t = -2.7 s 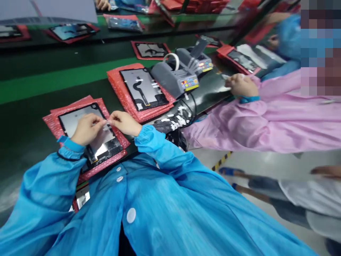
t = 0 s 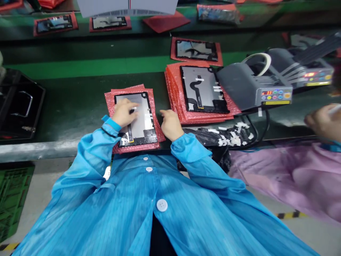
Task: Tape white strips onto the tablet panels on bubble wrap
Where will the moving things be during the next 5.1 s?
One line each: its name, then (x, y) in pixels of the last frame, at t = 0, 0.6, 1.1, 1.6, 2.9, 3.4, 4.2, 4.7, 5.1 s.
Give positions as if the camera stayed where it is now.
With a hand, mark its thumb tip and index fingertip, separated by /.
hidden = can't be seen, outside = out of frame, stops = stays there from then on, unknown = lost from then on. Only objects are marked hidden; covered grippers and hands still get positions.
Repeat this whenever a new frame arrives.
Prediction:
tablet panel with flex cable: (135, 119) (139, 120) (205, 88) (207, 91) hidden hidden hidden hidden hidden
tablet panel with flex cable: hidden hidden (130, 112) (134, 121) (205, 87) stops
tablet panel with flex cable: (196, 50) (196, 50) (196, 50) (196, 50) (196, 50) (170, 58) (146, 65) (140, 112) (139, 114)
pink bubble wrap sheet: (135, 119) (138, 121) (204, 91) (207, 92) hidden hidden hidden hidden hidden
pink bubble wrap sheet: hidden hidden (132, 115) (135, 118) (206, 91) (203, 89) stops
pink bubble wrap sheet: (196, 51) (196, 51) (196, 51) (196, 51) (196, 51) (169, 61) (144, 71) (138, 115) (137, 115)
left hand: (134, 113)/(133, 109) (114, 114)/(115, 117) (181, 84)/(181, 88) (119, 116)/(113, 119) (186, 81)/(183, 71) (152, 61)/(153, 61) (131, 73)/(129, 75) (125, 114)/(114, 99) (135, 112)/(135, 112)
right hand: (161, 117)/(156, 112) (151, 104)/(153, 102) (222, 78)/(221, 77) (152, 116)/(152, 119) (222, 88)/(229, 85) unknown

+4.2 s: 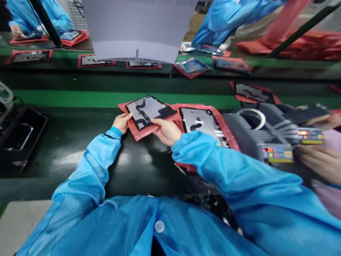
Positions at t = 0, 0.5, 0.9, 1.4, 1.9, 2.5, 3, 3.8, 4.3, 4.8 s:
tablet panel with flex cable: (150, 112) (141, 148) (141, 152) stops
pink bubble wrap sheet: (148, 117) (138, 152) stops
white tape strip: hidden hidden (263, 165) (229, 159) (143, 141) (139, 140) (140, 139) (140, 139) hidden hidden
white tape strip: hidden hidden hidden hidden hidden hidden hidden (283, 168) (268, 163) (240, 166)
white tape strip: hidden hidden hidden hidden hidden hidden hidden hidden (289, 168) (276, 163)
left hand: (135, 111)/(133, 113) (125, 150)/(115, 133) (136, 152)/(136, 149) (137, 152)/(138, 151) (135, 152)/(142, 146) (135, 150)/(142, 147) (135, 150)/(141, 146) (141, 150)/(141, 141) (153, 155)/(150, 146) (179, 161)/(175, 154)
right hand: (150, 121)/(150, 116) (171, 196)/(170, 191) (268, 169)/(262, 173) (232, 163)/(229, 169) (147, 140)/(146, 142) (142, 138)/(141, 140) (142, 138)/(148, 141) (280, 167)/(279, 172) (266, 161)/(286, 169) (238, 165)/(268, 166)

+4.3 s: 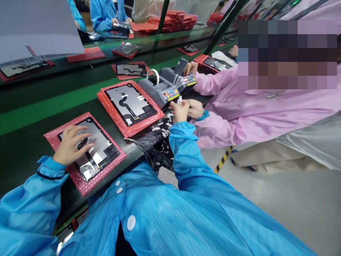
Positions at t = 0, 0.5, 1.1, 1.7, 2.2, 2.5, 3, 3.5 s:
white tape strip: (172, 104) (149, 113) (94, 143) (99, 138) (105, 138) stops
white tape strip: (180, 101) (161, 101) (81, 135) (96, 126) (103, 127) (103, 127) (103, 128) (97, 135)
left hand: (92, 142)/(92, 137) (112, 134)/(111, 130) (96, 142)/(92, 145) (98, 138)/(97, 142) (103, 138)/(103, 142) (103, 139)/(103, 142) (97, 137)/(95, 137) (99, 133)/(99, 136)
right hand: (171, 103)/(179, 102) (149, 113)/(162, 104) (91, 146)/(98, 129) (101, 136)/(105, 126) (108, 136)/(111, 127) (109, 136)/(109, 127) (111, 136)/(109, 128) (107, 133)/(105, 132)

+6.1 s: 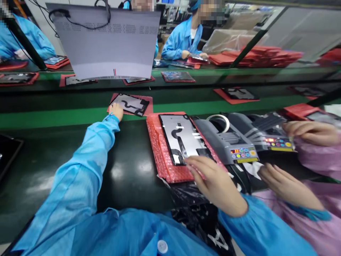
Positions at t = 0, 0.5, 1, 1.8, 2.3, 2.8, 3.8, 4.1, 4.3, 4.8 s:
tablet panel with flex cable: (131, 105) (122, 104) (118, 105) (120, 162) (120, 160) (116, 162) stops
pink bubble wrap sheet: (132, 106) (123, 106) (120, 112) (116, 171) (118, 169) (113, 168) stops
white tape strip: hidden hidden hidden hidden hidden (236, 172) (115, 147) stops
left hand: (124, 113)/(126, 113) (111, 109)/(113, 108) unknown
right hand: (192, 165)/(181, 163) (138, 103)/(138, 103) (124, 106)/(128, 106) (130, 174)/(132, 168) (150, 178)/(147, 173) (238, 171)/(239, 175) (118, 146)/(118, 148) (117, 147)/(118, 147) (120, 147)/(123, 143) (242, 165)/(239, 174)

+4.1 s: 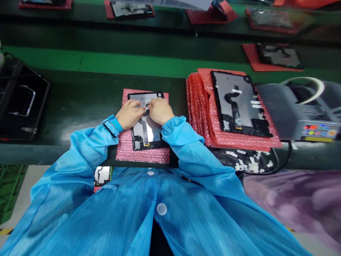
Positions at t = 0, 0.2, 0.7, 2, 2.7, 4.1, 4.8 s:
white tape strip: hidden hidden (300, 142) (196, 134) (170, 118) hidden hidden
white tape strip: hidden hidden hidden (238, 123) (191, 105) (173, 116) (167, 117)
left hand: (142, 114)/(145, 114) (142, 115)/(145, 112) (162, 147)/(156, 144) (194, 133)/(185, 129) (163, 116)/(160, 119) (166, 111)/(161, 113) (162, 115)/(158, 118)
right hand: (149, 106)/(148, 106) (153, 106)/(155, 102) (311, 142)/(301, 151) (193, 134)/(209, 120) (169, 115)/(181, 105) (173, 121)/(169, 119) (167, 116)/(168, 119)

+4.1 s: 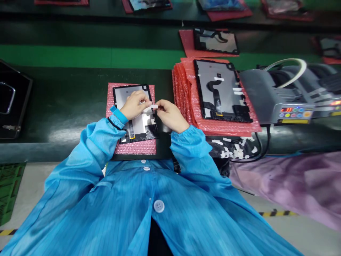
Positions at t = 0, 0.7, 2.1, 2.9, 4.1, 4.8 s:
tablet panel with flex cable: (135, 114) (135, 114) (134, 114) (150, 109) hidden (226, 93)
tablet panel with flex cable: (216, 41) (216, 41) (216, 41) (216, 41) (157, 13) (155, 51)
pink bubble wrap sheet: (131, 119) (131, 119) (130, 121) (149, 116) hidden (226, 102)
pink bubble wrap sheet: (208, 43) (208, 43) (208, 43) (208, 43) (152, 28) (152, 63)
left hand: (151, 102)/(147, 105) (148, 107)/(145, 111) (110, 133)/(112, 132) (124, 110)/(121, 112) (133, 56)/(131, 54) (106, 44)/(113, 53)
right hand: (157, 112)/(153, 110) (154, 108)/(154, 111) (151, 122)/(153, 120) (176, 102)/(172, 93) (168, 30)/(176, 24) outside

